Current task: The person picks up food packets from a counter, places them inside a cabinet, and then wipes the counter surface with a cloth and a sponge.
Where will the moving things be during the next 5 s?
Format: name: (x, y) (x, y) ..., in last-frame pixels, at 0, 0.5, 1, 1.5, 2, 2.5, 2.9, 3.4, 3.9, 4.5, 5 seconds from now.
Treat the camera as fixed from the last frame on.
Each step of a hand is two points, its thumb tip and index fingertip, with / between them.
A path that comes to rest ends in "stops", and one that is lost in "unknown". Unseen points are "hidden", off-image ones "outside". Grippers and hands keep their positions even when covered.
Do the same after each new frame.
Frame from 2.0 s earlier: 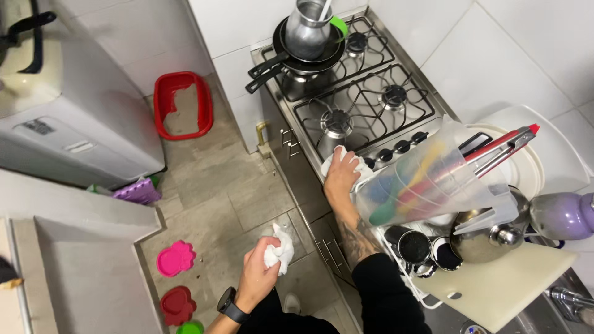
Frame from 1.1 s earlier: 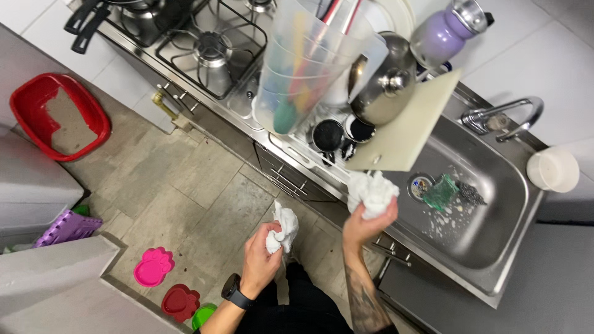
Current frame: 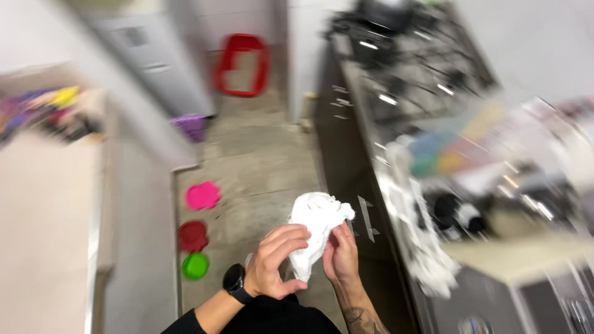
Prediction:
white wiping cloth: (316, 225) (194, 239) (100, 302) outside (60, 317) (16, 319) stops
small bottle with pink cap: hidden (41, 125) (41, 125) (41, 125) (41, 125) (35, 124) (4, 116) outside outside stops
left hand: (307, 287)/(306, 246) (134, 280)/(133, 274) outside outside outside (19, 186)/(8, 188) (12, 176)/(5, 179) (9, 191)/(8, 192) (12, 167)/(4, 169) (8, 133)/(1, 139) outside
right hand: (331, 225)/(326, 209) (220, 226)/(210, 219) outside/(107, 304) outside (49, 255)/(44, 241) (48, 133)/(51, 108) (9, 122)/(17, 115) outside outside outside outside

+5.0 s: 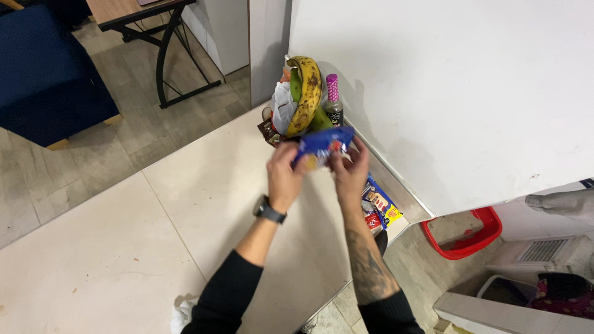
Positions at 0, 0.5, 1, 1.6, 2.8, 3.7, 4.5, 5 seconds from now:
blue Doria pasta packet: (323, 148) (305, 141) (301, 141) (307, 143) outside outside hidden hidden
bunch of blue, yellow and red food packets: (379, 204) (379, 204) (359, 188) (360, 188) outside outside hidden hidden
left hand: (306, 155)/(304, 150) (293, 144)/(274, 124) (325, 185)/(317, 174) (301, 145)/(291, 139) outside unknown
right hand: (332, 155)/(353, 137) (311, 161)/(323, 139) (356, 212)/(380, 189) (361, 196)/(374, 176) outside outside unknown

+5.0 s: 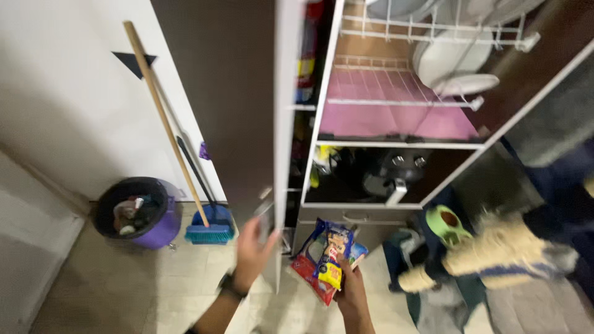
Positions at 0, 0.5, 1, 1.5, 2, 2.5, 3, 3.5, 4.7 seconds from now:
blue Doria pasta packet: (316, 238) (262, 231) hidden hidden hidden hidden hidden hidden hidden
bunch of blue, yellow and red food packets: (329, 261) (275, 242) (258, 216) (256, 188) (254, 173) (252, 169) (254, 175) (252, 171) hidden
tall dark brown cabinet door: (237, 121) (115, 145) (103, 142) (96, 165) (99, 169) (100, 169) (91, 171) (90, 163) (267, 172)
left hand: (277, 234)/(264, 219) (175, 248)/(161, 253) (176, 248)/(160, 237) (180, 259)/(171, 292) (182, 274)/(171, 311) (180, 266)/(172, 265) (184, 264)/(168, 303) (204, 263)/(191, 292) (325, 259)/(322, 250)
right hand: (337, 256)/(336, 255) (282, 235)/(284, 236) (265, 210)/(268, 212) (261, 179)/(263, 179) (257, 173)/(267, 186) (252, 169)/(247, 178) (246, 182)/(244, 191) (246, 187)/(248, 186) outside

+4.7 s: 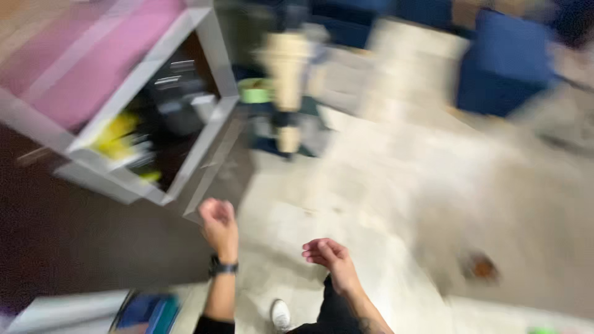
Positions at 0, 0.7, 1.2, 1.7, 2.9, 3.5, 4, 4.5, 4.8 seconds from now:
left hand: (226, 204)/(216, 203) outside outside outside outside outside outside outside outside
right hand: (319, 242)/(308, 246) outside outside outside outside outside outside outside outside

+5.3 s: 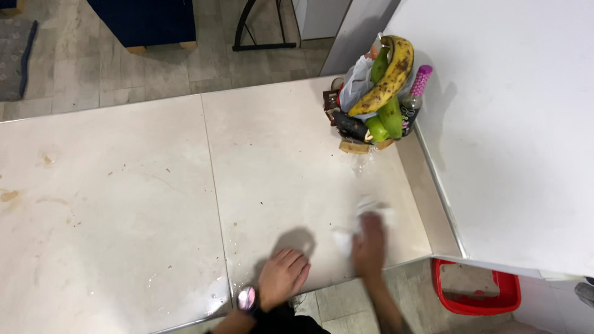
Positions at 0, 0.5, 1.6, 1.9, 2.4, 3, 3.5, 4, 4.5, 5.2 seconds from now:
white wiping cloth: (368, 225) (324, 187) (183, 264) (209, 307) (173, 292) (124, 333) outside outside outside (51, 210)
left hand: (309, 266)/(308, 265) (295, 264)/(294, 263) outside outside outside outside outside outside outside outside
right hand: (356, 233)/(365, 215) (319, 203)/(312, 183) (185, 270)/(185, 253) (231, 286)/(221, 280) (195, 291)/(174, 282) (138, 327)/(152, 297) (6, 322)/outside (20, 241)/(21, 219) (13, 198)/(12, 184) (46, 241)/(75, 227)

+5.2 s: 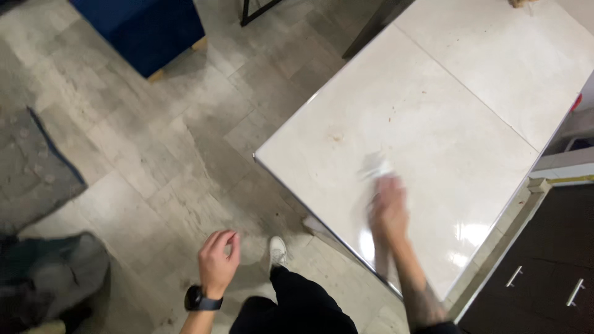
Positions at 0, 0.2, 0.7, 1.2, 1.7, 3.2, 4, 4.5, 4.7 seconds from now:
white wiping cloth: (377, 172) (330, 116) (411, 124) (361, 161) (447, 110) (428, 76) (491, 36) outside (512, 19)
left hand: (236, 236)/(236, 235) (262, 192)/(263, 192) (222, 130)/(223, 131) (260, 100)/(261, 103) (298, 62)/(297, 64) outside outside outside outside
right hand: (385, 198)/(385, 181) (326, 143)/(329, 124) (394, 138)/(409, 127) (367, 173)/(388, 175) (429, 110)/(443, 109) (420, 72)/(440, 81) (489, 33)/(492, 35) outside (502, 17)/(511, 18)

